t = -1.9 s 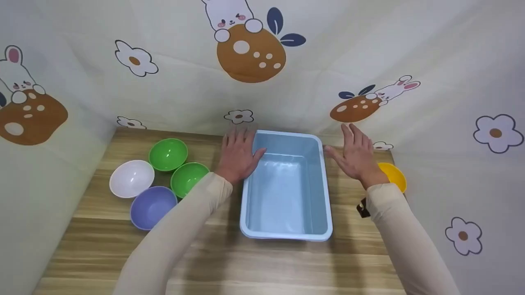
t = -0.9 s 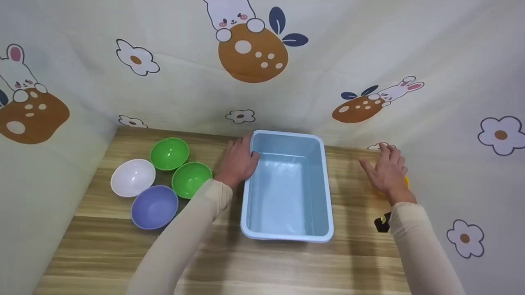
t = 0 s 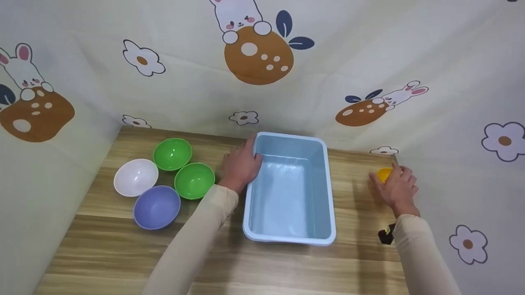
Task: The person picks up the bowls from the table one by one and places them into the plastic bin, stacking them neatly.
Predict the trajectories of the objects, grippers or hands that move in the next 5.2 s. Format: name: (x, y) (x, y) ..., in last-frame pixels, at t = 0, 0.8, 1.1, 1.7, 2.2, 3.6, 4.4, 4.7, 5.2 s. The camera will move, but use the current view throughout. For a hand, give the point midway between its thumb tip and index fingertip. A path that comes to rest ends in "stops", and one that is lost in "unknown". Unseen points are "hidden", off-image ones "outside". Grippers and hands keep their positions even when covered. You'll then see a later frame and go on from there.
yellow bowl: (391, 183) (390, 182) (390, 181) (387, 186) (387, 186) (386, 175) (382, 161) (379, 155) (368, 150)
right hand: (379, 170) (390, 182) (390, 186) (387, 190) (386, 191) (384, 178) (375, 164) (373, 159) (362, 154)

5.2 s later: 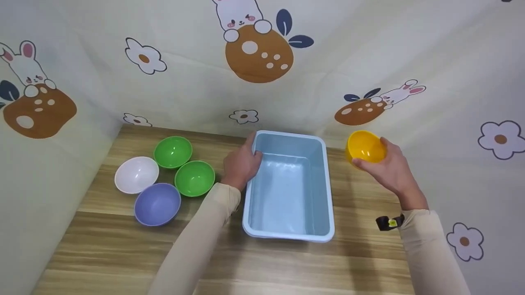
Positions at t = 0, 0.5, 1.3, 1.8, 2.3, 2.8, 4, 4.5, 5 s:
yellow bowl: (366, 147) (356, 146) (340, 144) (328, 142) (318, 144) (305, 148) (289, 152) (284, 155) (284, 157)
right hand: (360, 153) (356, 149) (338, 146) (328, 144) (317, 146) (305, 150) (284, 155) (280, 159) (280, 160)

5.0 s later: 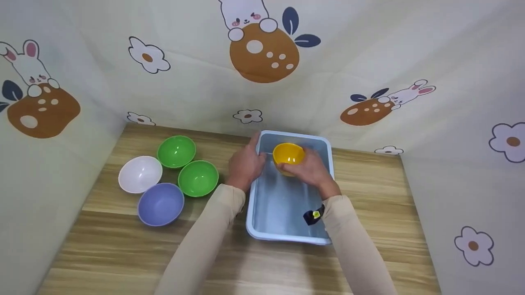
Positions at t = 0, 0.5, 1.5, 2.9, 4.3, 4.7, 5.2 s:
yellow bowl: (289, 157) (288, 161) (289, 169) (288, 169) (291, 172) stops
left hand: (257, 144) (257, 144) (257, 144) (258, 144) (247, 144) (237, 146) (222, 151)
right hand: (285, 161) (284, 164) (286, 173) (287, 175) (287, 165) (293, 156) (307, 152)

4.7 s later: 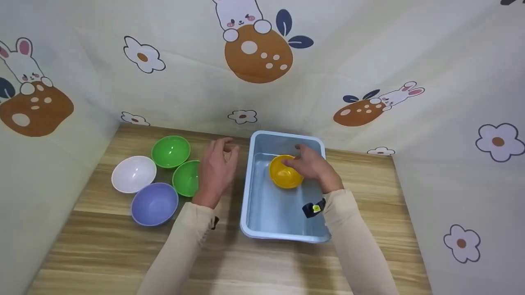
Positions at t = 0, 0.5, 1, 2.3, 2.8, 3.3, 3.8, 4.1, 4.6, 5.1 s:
left hand: (231, 146) (217, 151) (204, 164) (170, 183) (163, 193) (157, 200) (155, 205) stops
right hand: (287, 156) (301, 152) (312, 154) (319, 161) stops

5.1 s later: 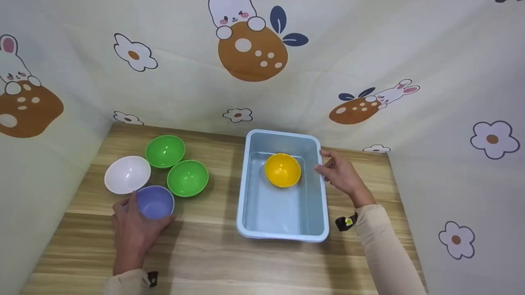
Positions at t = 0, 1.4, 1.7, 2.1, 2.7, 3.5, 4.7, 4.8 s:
purple bowl: (153, 204) (169, 181) (179, 174) (201, 166) (228, 156) (262, 152) (287, 152) (288, 154)
left hand: (152, 206) (166, 183) (177, 177) (199, 169) (226, 159) (260, 155) (287, 155) (287, 156)

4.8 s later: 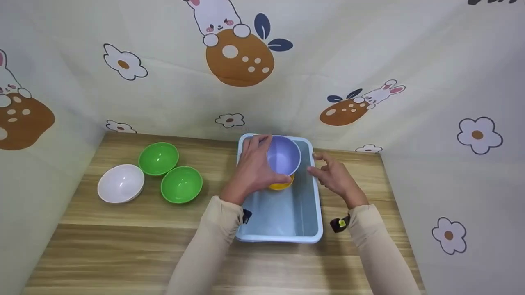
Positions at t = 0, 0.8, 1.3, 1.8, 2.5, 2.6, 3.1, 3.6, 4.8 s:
purple bowl: (280, 157) (286, 158) (283, 163) (283, 164) (280, 169) (280, 169) (279, 170) stops
left hand: (279, 159) (285, 160) (284, 165) (283, 167) (279, 171) (280, 172) (279, 173) (281, 174) (292, 147)

